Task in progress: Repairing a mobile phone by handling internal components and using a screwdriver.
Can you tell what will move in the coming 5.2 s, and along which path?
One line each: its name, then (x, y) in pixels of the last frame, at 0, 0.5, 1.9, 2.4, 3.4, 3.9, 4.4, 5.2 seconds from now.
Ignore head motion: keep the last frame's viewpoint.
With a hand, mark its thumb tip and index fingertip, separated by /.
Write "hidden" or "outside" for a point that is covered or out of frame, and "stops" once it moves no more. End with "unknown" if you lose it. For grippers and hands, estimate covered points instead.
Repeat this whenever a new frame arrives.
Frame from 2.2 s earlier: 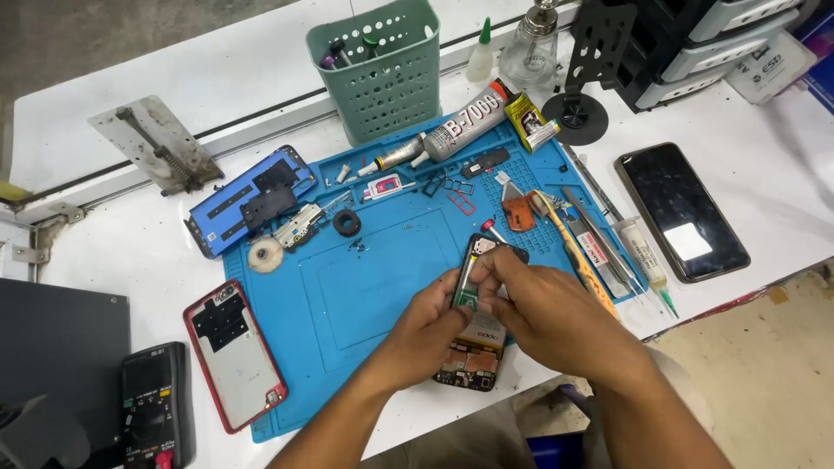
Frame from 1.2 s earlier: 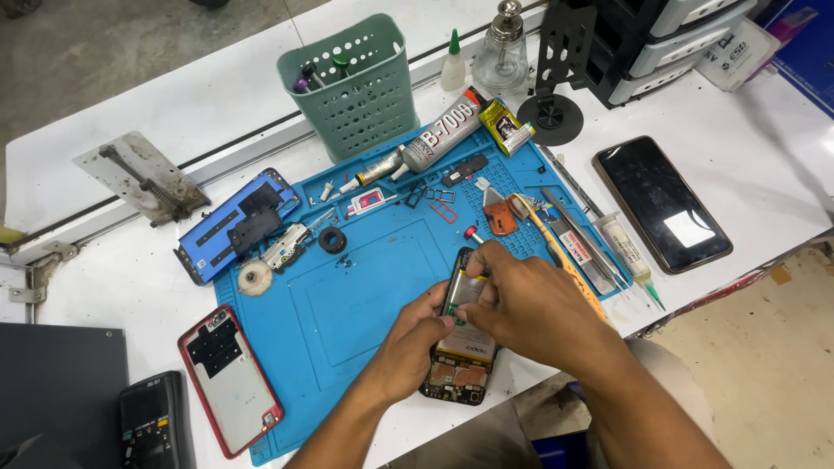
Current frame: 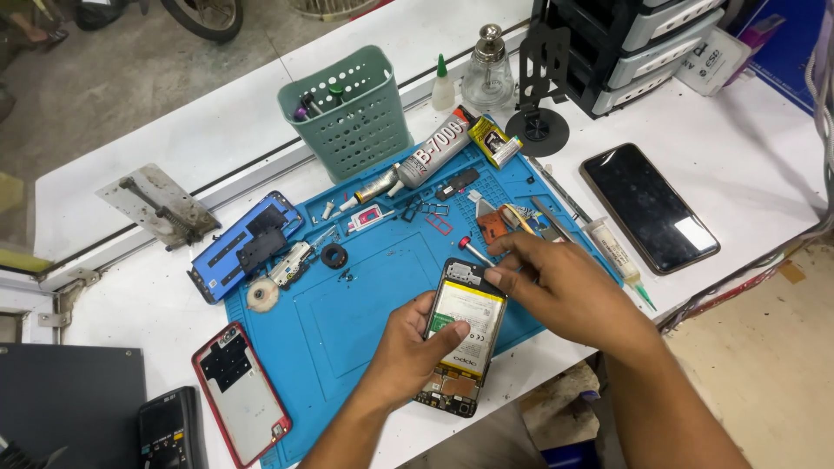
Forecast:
opened phone with exposed battery: (461, 337) (458, 339) (411, 310) (426, 342) (419, 336) stops
silver motherboard cover plate: (292, 263) (292, 263) (292, 263) (287, 265) (277, 270) (358, 329) (381, 340) (380, 343)
left hand: (464, 328)/(466, 303) (443, 314)/(460, 307) (384, 301)/(403, 263) (302, 275)/(296, 257) (279, 288)/(256, 282) (332, 347)/(342, 314) (360, 333)/(364, 316) (369, 346)/(368, 316)
right hand: (497, 275)/(495, 260) (482, 311)/(469, 282) (443, 365)/(433, 273) (468, 384)/(416, 305) (467, 365)/(409, 309) (462, 366)/(405, 311) (464, 371)/(407, 318) (462, 368)/(412, 319)

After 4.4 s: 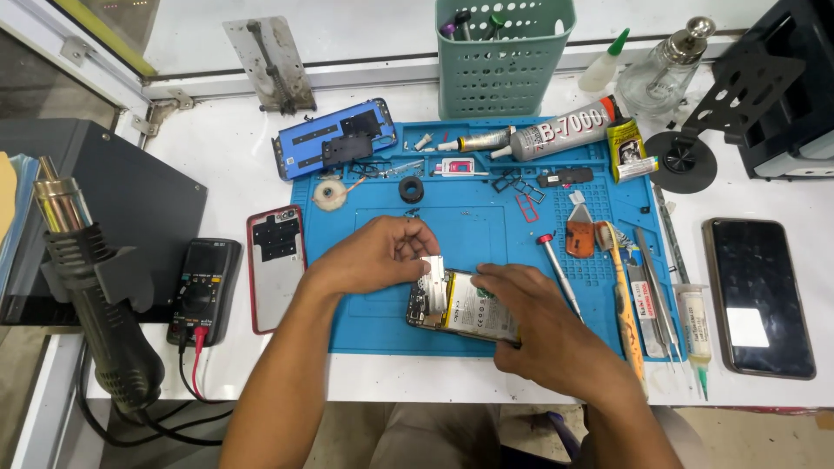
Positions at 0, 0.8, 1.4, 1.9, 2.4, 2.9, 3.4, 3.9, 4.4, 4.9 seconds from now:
left hand: (424, 273)/(433, 259) (426, 289)/(437, 260) (418, 325)/(441, 264) (423, 325)/(440, 262) (420, 328)/(443, 274) (419, 320)/(444, 272) (422, 320)/(443, 278) stops

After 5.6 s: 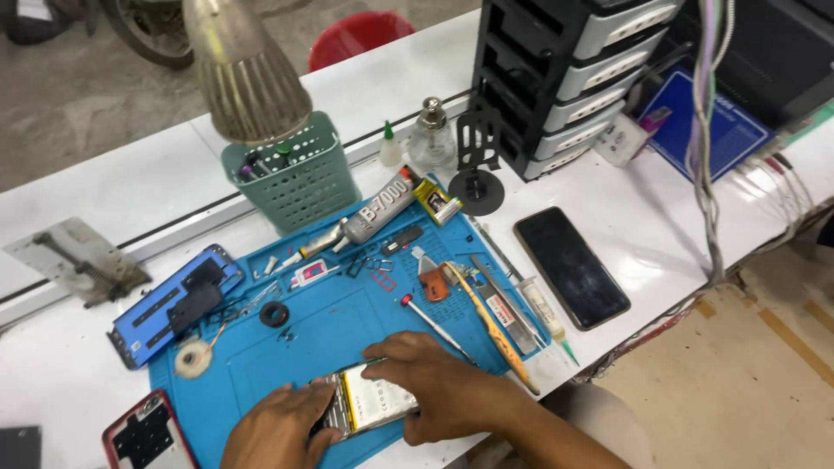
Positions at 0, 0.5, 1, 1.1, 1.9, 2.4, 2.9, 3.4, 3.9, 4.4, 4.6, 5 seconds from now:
silver motherboard cover plate: (331, 405) (320, 402) (330, 404) (334, 409) (330, 417) (330, 417) (330, 417) (330, 417) (330, 417) (334, 432) (336, 442) hidden
silver screwdriver with red cap: (437, 327) (437, 327) (437, 327) (437, 327) (430, 307) (380, 287) (373, 290) (376, 291) (385, 289) (418, 320) (427, 328) (421, 335)
left hand: (332, 442)/(327, 389) (304, 410)/(309, 384) (330, 448)/(317, 391) (335, 441)/(322, 387) (303, 369)/(294, 387) (302, 366)/(287, 396) (306, 365)/(290, 396) (307, 364)/(291, 396) (264, 350)/(273, 389) (327, 378)/(331, 362) (345, 395)/(353, 375) (359, 398)/(363, 386)
right hand: (414, 430)/(369, 380) (416, 431)/(375, 389) (421, 425)/(377, 379) (419, 405)/(388, 361) (435, 331)/(438, 320) (373, 299)/(387, 260) (370, 295)/(386, 274) (373, 293)/(390, 274) (383, 292)/(400, 272) (413, 320)/(423, 283) (424, 332)/(437, 287) (418, 341)/(430, 299)

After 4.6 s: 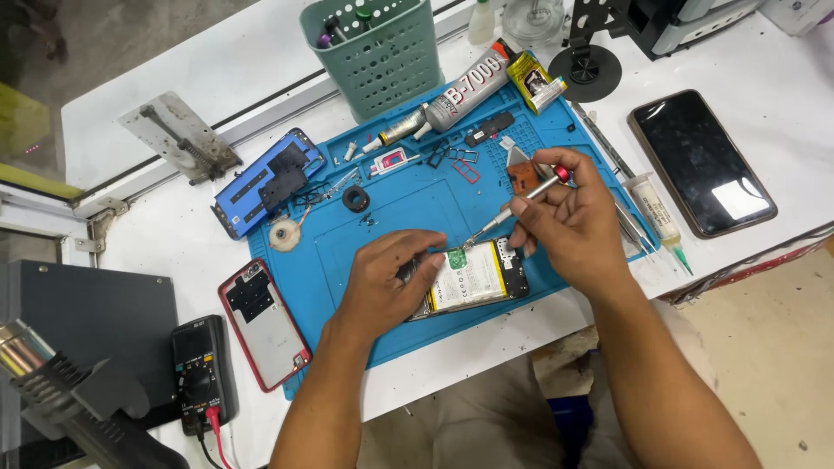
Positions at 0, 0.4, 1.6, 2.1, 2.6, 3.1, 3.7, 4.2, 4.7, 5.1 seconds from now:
silver screwdriver with red cap: (516, 207) (514, 211) (491, 217) (492, 216) (495, 217) (543, 235) (533, 250) (524, 247) (531, 243) (522, 251)
left hand: (438, 254)/(447, 236) (449, 262)/(454, 250) (429, 251)/(437, 240) (426, 248)/(440, 246) (433, 250)/(444, 253) (423, 248)/(432, 234) (419, 244)/(427, 234) (422, 245)/(428, 235) stops
right hand: (520, 203)/(539, 156) (513, 212)/(529, 169) (507, 216)/(528, 180) (508, 215)/(532, 178) (499, 230)/(533, 183) (547, 250)/(566, 182) (537, 264)/(546, 204) (512, 270)/(524, 226) (510, 269)/(515, 224) (506, 276)/(518, 229)

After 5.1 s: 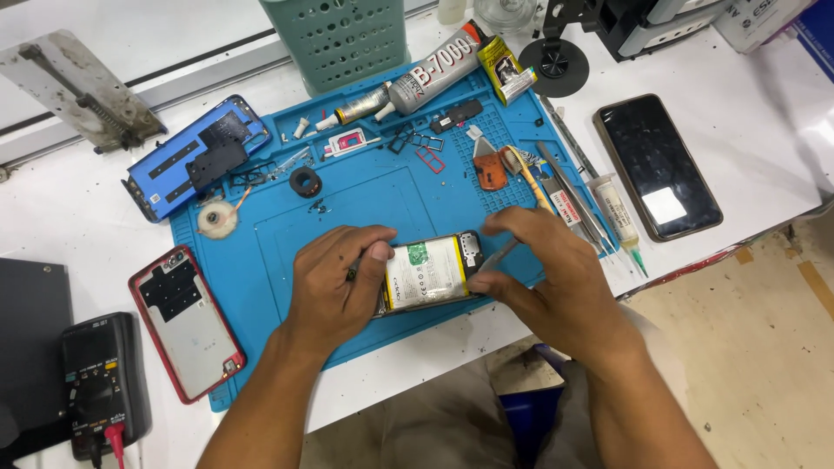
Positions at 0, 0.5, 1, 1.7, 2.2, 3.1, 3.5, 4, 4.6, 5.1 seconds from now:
silver screwdriver with red cap: (498, 255) (496, 255) (506, 247) (499, 246) (498, 248) (511, 239) (507, 241) (501, 245) stops
left hand: (387, 245)/(391, 234) (392, 247)/(396, 236) (422, 276)/(426, 263) (438, 292)/(444, 283) (435, 291)/(442, 285) (426, 280)/(431, 268) (428, 283)/(433, 276) (428, 282)/(433, 273) (424, 282)/(427, 269) (424, 281)/(426, 267)
right hand: (473, 278)/(489, 227) (491, 276)/(486, 222) (492, 265)/(508, 198) (486, 265)/(512, 190) (486, 266)/(511, 190) (501, 252)/(544, 189) (492, 255)/(535, 192) (485, 260)/(529, 202) stops

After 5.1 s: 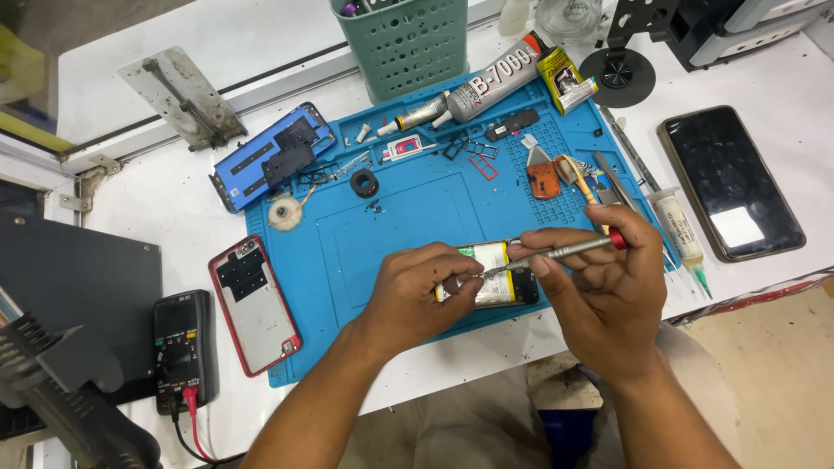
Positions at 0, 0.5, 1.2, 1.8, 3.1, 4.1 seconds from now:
silver screwdriver with red cap: (551, 255) (583, 246) (552, 254) (546, 258) (573, 247) (556, 244)
right hand: (539, 266)/(590, 214) (567, 258)/(604, 196) (546, 275)/(557, 209) (544, 278)/(550, 222) (563, 252)/(602, 192) (541, 248)/(590, 195)

